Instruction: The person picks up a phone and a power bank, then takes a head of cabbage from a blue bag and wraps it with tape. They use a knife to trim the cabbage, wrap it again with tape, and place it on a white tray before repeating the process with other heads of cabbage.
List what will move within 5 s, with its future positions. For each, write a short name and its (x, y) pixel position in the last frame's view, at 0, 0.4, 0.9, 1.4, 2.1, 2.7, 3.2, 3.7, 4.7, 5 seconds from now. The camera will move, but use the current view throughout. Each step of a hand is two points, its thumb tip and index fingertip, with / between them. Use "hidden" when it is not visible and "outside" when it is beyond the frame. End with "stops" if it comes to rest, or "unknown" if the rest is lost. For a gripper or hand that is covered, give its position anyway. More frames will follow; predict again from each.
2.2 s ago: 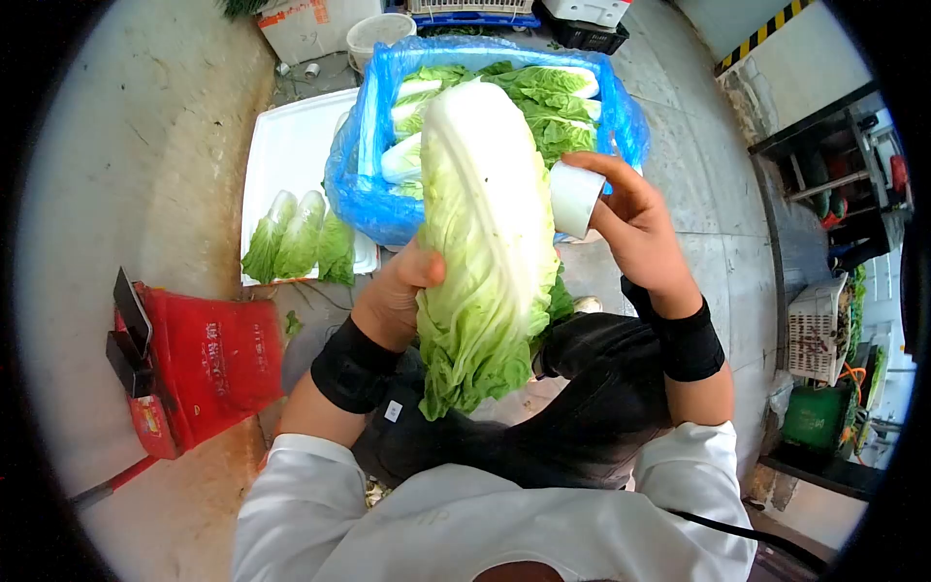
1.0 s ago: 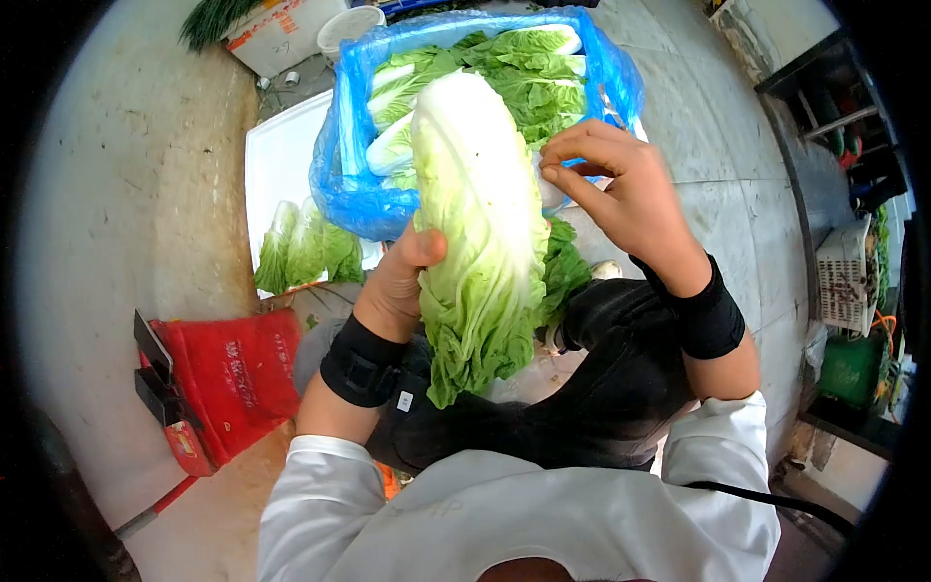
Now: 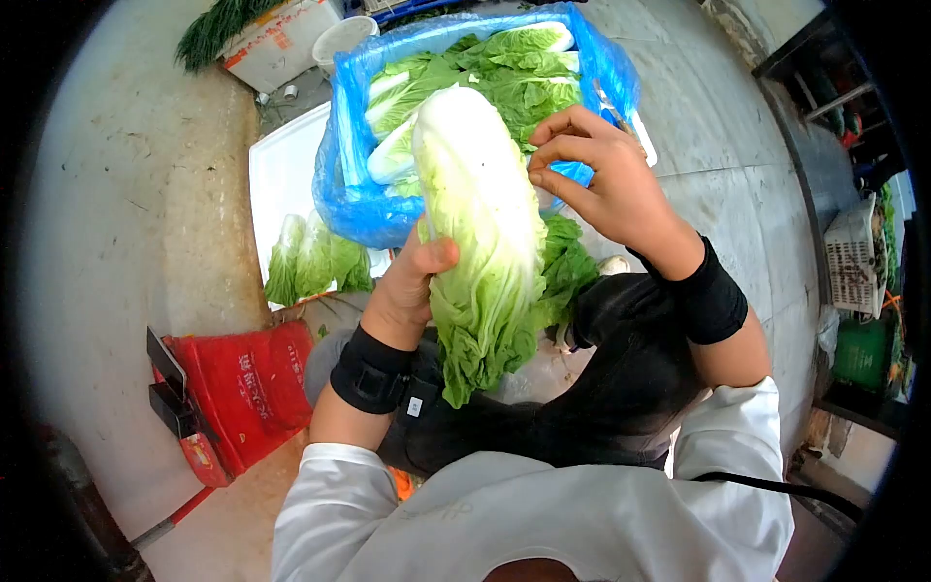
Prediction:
napa cabbage head: (480, 240) (479, 239) (450, 243) (473, 224) (477, 221) (474, 227) (485, 243) (491, 214) (486, 213) (484, 226)
roll of clear tape: (532, 178) (541, 187) (522, 167) (530, 172) (521, 178) (550, 172) (559, 189) (558, 172) (552, 176) (547, 183)
left hand: (451, 235)/(496, 185) (445, 208)/(493, 180) (359, 188)/(475, 150) (472, 187)/(473, 161) (485, 187)/(447, 163) (452, 189)/(477, 167) (440, 214)/(499, 191) (438, 176)/(465, 168) (446, 180)/(467, 164) (437, 178)/(464, 156)
right hand: (542, 173)/(542, 162) (539, 170)/(536, 159) (539, 197)/(525, 126) (523, 182)/(504, 129) (496, 188)/(521, 148) (525, 173)/(536, 157) (516, 218)/(539, 189) (521, 169)/(546, 155) (514, 176)/(537, 157) (517, 175)/(535, 153)

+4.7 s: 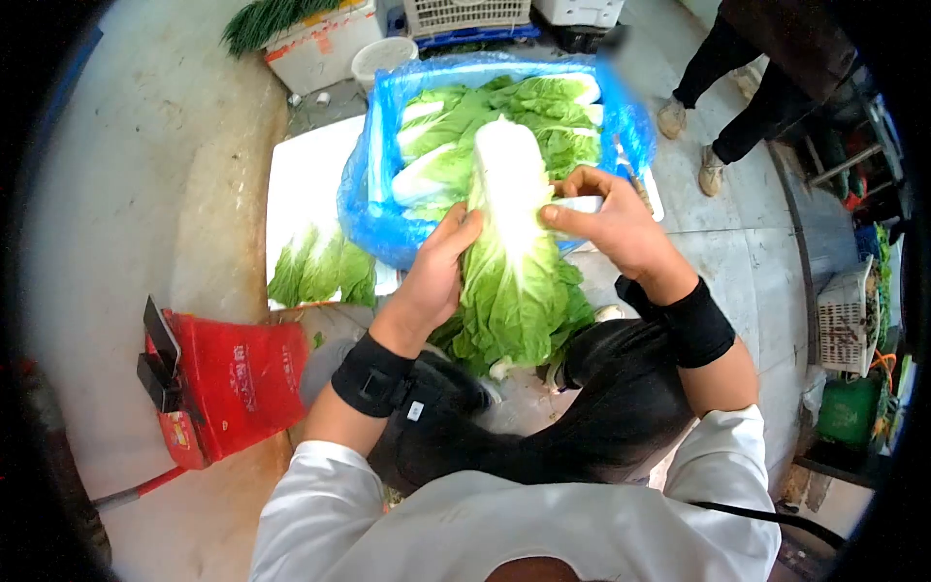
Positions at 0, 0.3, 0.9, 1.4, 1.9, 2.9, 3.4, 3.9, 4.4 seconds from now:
napa cabbage head: (512, 240) (509, 251) (513, 235) (507, 232) (529, 198) (533, 189) (565, 207) (553, 215) (547, 203)
roll of clear tape: (576, 215) (571, 221) (590, 193) (599, 174) (620, 157) (618, 157) (626, 183) (611, 201) (612, 190)
left hand: (482, 205)/(499, 193) (474, 202)/(499, 186) (458, 198)/(503, 192) (453, 182)/(503, 171) (471, 147)/(526, 139) (471, 152)/(517, 138) (492, 172)/(542, 169) (481, 155)/(488, 159) (479, 173)/(486, 161)
right hand: (545, 210)/(564, 197) (547, 209)/(564, 193) (565, 196)/(563, 172) (579, 178)/(588, 157) (602, 153)/(595, 139) (600, 149)/(584, 141) (589, 170)/(561, 145) (590, 156)/(560, 141) (589, 170)/(564, 145)

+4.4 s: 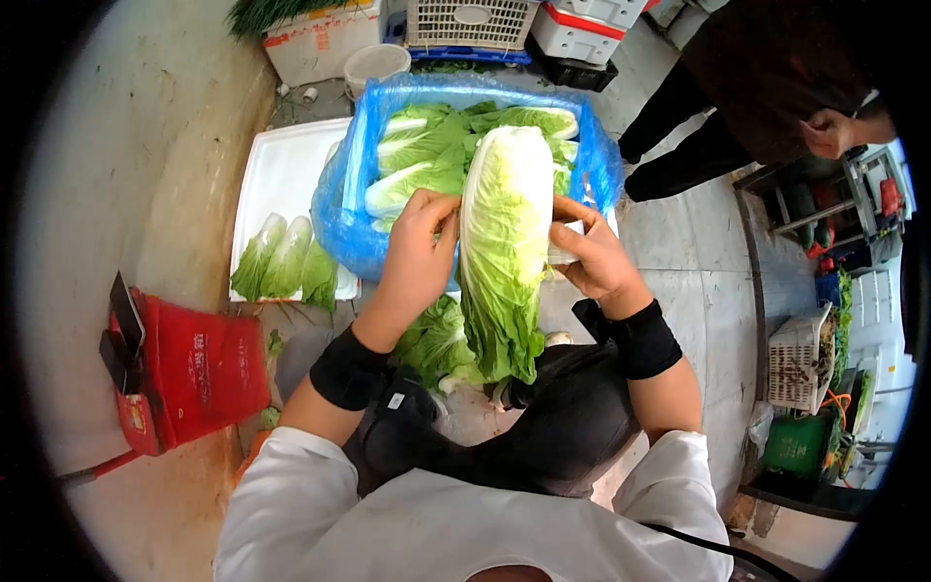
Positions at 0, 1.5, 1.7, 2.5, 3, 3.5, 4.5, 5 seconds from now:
napa cabbage head: (506, 247) (511, 253) (508, 255) (471, 244) (460, 244) (494, 257) (468, 277) (471, 276)
roll of clear tape: (564, 242) (568, 245) (564, 250) (529, 237) (549, 220) (562, 218) (548, 233) (546, 233)
left hand: (450, 214)/(458, 203) (448, 224)/(443, 211) (445, 228)/(443, 216) (487, 242)/(480, 215) (477, 228)/(450, 204) (459, 236)/(493, 223) (416, 237)/(468, 220) (413, 250)/(472, 242)
right hand: (546, 224)/(529, 196) (539, 223)/(521, 200) (546, 219)/(526, 196) (504, 235)/(513, 196) (513, 230)/(534, 208) (521, 226)/(546, 207) (539, 233)/(534, 210) (516, 264)/(520, 234)

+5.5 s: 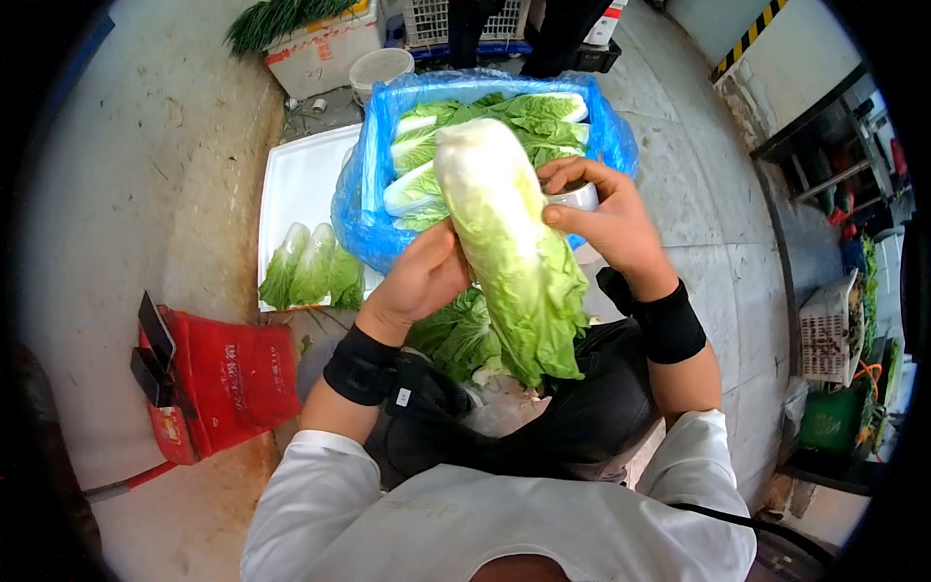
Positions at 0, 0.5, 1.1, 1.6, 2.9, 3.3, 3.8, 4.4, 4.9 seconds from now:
napa cabbage head: (509, 247) (479, 259) (504, 229) (469, 240) (486, 250) (482, 246) (488, 210) (461, 232) (479, 269)
roll of clear tape: (572, 201) (558, 208) (563, 206) (538, 199) (535, 200) (542, 210) (546, 187) (528, 187) (527, 210)
left hand: (464, 232)/(494, 199) (462, 244)/(487, 210) (484, 236)/(487, 192) (480, 232)/(463, 189) (489, 264)/(488, 199) (480, 292)/(488, 201) (470, 224)/(458, 174) (483, 233)/(441, 182) (467, 266)/(485, 211)
right hand: (542, 210)/(549, 188) (535, 223)/(544, 190) (536, 229)/(527, 179) (496, 211)/(525, 180) (511, 226)/(546, 198) (525, 259)/(519, 200) (510, 215)/(510, 151) (500, 213)/(503, 164) (514, 239)/(498, 189)

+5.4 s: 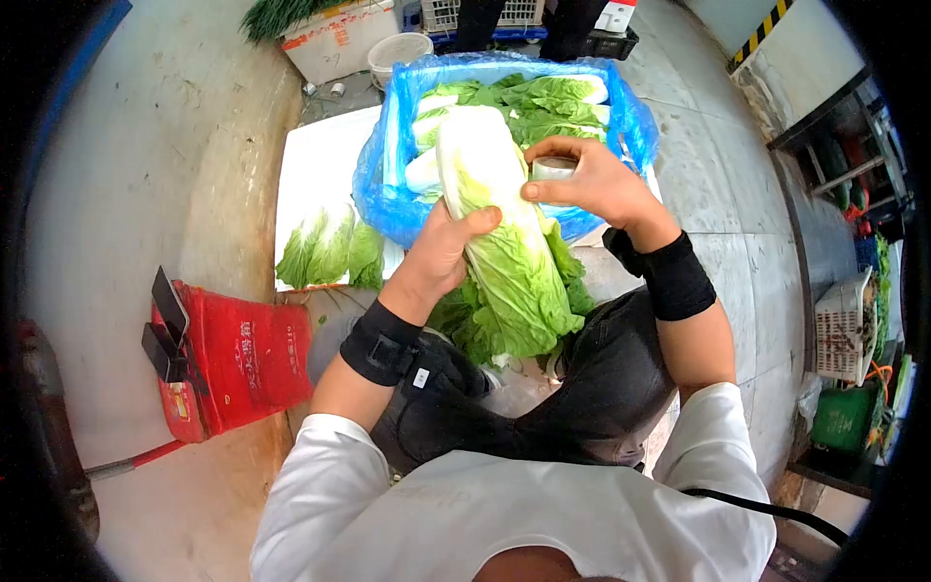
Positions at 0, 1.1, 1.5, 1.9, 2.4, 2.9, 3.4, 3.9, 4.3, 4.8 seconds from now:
napa cabbage head: (502, 230) (470, 241) (444, 289) (384, 410) (215, 236) (306, 182) (329, 158) (341, 177) stops
roll of clear tape: (554, 173) (590, 142) (548, 183) (473, 228) (468, 195) (468, 188) (452, 179) (455, 183) (499, 208) (576, 227)
left hand: (502, 213)/(508, 178) (489, 256)/(474, 164) (432, 207)/(430, 146) (399, 261)/(345, 162) (238, 178)/(192, 173) (327, 170)/(292, 170) (352, 154)/(326, 146) (350, 163)/(347, 157) (339, 162)/(338, 162) (354, 117)/(355, 120)
right hand: (528, 191)/(528, 158) (573, 151)/(579, 133) (492, 200)/(510, 169) (417, 276)/(444, 199) (430, 209)/(434, 174) (450, 198)/(452, 184) (451, 194)/(437, 174) (452, 203)/(448, 182) (482, 217)/(487, 201) (551, 240)/(550, 214)

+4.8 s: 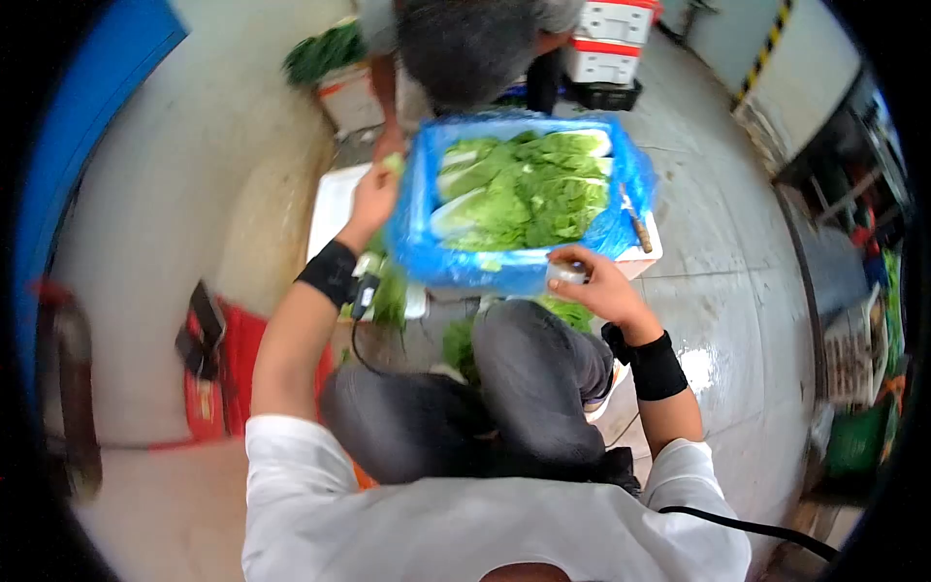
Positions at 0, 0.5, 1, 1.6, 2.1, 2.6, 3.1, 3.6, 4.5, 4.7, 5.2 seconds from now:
roll of clear tape: (567, 275) (493, 283) (448, 263) (551, 270) (561, 275) (588, 242) (633, 195) outside (377, 124) (261, 284) (300, 229)
left hand: (375, 181)/(376, 183) (507, 314)/(491, 263) (437, 279)/(440, 247) (552, 265)/(549, 246) (560, 255)/(561, 249) (590, 230)/(585, 231) (642, 186)/(633, 191) outside (192, 341)/(180, 366) (210, 330)/(183, 355) (217, 344)/(186, 367)
right hand: (545, 287)/(545, 265) (494, 280)/(483, 237) (449, 287)/(444, 236) (562, 283)/(560, 239) (697, 300)/(703, 295) (637, 238)/(656, 227) (756, 271)/(741, 280) (823, 45)/(785, 40) (367, 104)/(331, 163) (265, 261)/(265, 278) (280, 248)/(282, 260)

